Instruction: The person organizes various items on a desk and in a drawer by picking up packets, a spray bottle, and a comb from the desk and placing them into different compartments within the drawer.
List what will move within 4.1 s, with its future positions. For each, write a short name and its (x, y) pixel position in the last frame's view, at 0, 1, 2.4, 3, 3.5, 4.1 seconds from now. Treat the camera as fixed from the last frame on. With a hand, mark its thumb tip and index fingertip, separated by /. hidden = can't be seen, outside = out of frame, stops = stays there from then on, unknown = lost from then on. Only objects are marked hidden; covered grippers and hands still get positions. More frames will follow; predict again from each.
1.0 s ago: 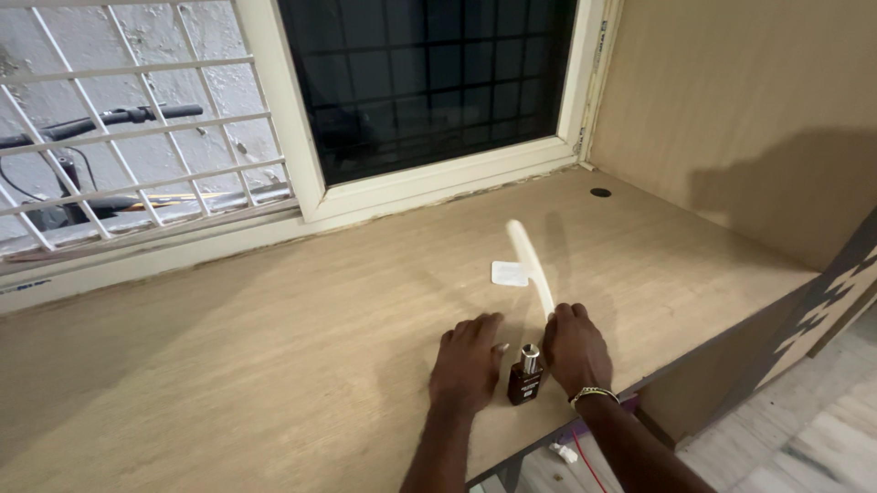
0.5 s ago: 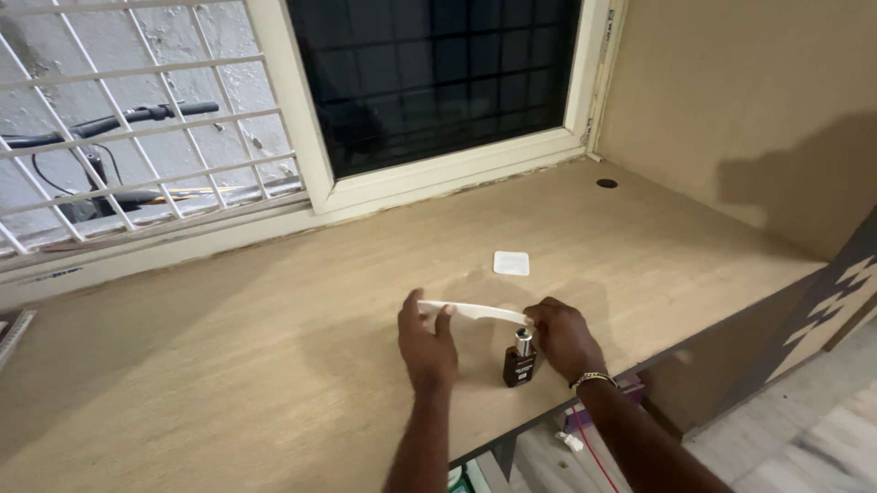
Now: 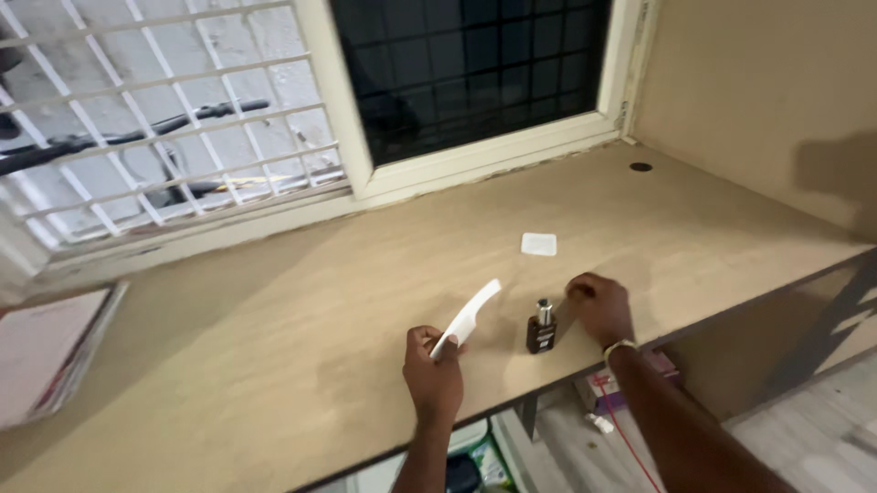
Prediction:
white comb: (466, 318) (403, 476) hidden outside outside hidden
left hand: (451, 338)/(442, 336) outside/(370, 486) outside outside outside outside
right hand: (572, 292)/(568, 288) (503, 466)/(498, 469) outside outside outside outside

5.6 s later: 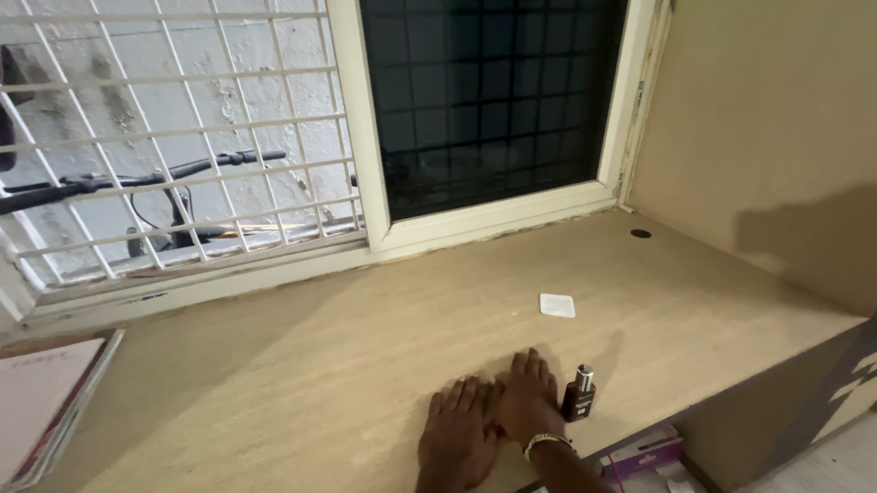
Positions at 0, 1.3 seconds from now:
left hand: (498, 428)/(483, 381) outside/(490, 428)
right hand: (498, 381)/(521, 352) (557, 424)/(608, 383)

